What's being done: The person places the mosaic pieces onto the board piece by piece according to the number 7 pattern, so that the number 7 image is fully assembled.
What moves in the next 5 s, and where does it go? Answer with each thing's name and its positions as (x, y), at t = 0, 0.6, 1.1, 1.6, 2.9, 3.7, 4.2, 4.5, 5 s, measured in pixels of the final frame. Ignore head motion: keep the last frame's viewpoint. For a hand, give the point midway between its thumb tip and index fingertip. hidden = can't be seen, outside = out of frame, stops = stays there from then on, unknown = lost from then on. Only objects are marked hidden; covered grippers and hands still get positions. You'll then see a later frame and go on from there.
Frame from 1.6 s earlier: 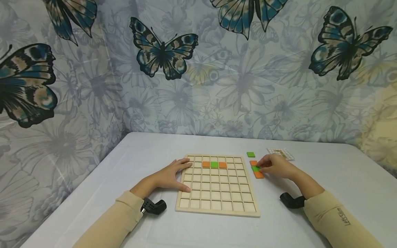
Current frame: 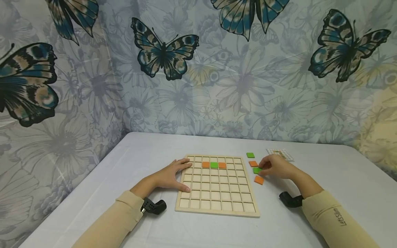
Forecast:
green square tile: (257, 170) (253, 167) (244, 165) (235, 165) (224, 170) stops
right hand: (264, 173) (261, 169) (251, 167) (243, 166) (231, 171) (230, 172) (231, 172) (232, 171) (242, 173)

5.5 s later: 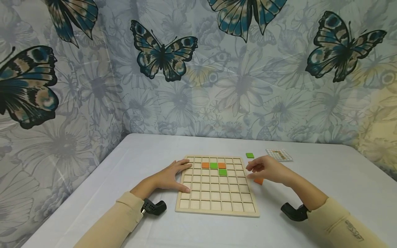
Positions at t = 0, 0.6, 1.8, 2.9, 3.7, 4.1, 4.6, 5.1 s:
orange square tile: (259, 181) (259, 181) (258, 180) (254, 179) (241, 177) (233, 176) (227, 177) (224, 179)
right hand: (252, 175) (261, 178) (266, 184) (261, 182) (248, 178) (240, 178) (234, 179) (231, 180)

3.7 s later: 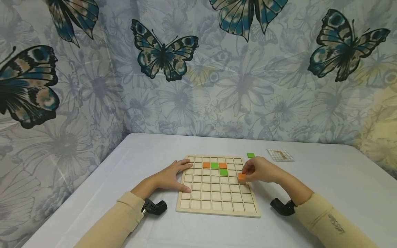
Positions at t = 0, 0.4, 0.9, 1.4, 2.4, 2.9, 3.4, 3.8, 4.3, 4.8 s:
orange square tile: (242, 177) (234, 177) (228, 178) (225, 179) stops
right hand: (248, 179) (241, 178) (235, 179) (231, 180) (231, 180) (235, 166) (247, 152) (252, 150) (258, 154) (257, 156)

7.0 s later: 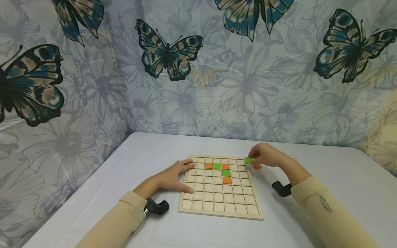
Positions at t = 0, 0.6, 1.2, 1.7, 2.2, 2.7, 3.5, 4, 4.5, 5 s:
green square tile: (248, 161) (239, 167) (231, 180) (229, 187) stops
right hand: (255, 163) (246, 170) (238, 183) (235, 189) (233, 190) (234, 190) (246, 167) (256, 159) (263, 160) (264, 165)

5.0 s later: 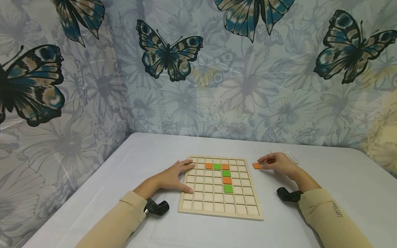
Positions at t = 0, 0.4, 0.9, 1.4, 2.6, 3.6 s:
orange square tile: (257, 166) (257, 166) (257, 167) (257, 167) (249, 173) (234, 192)
right hand: (264, 165) (264, 168) (265, 169) (264, 169) (255, 176) (242, 194)

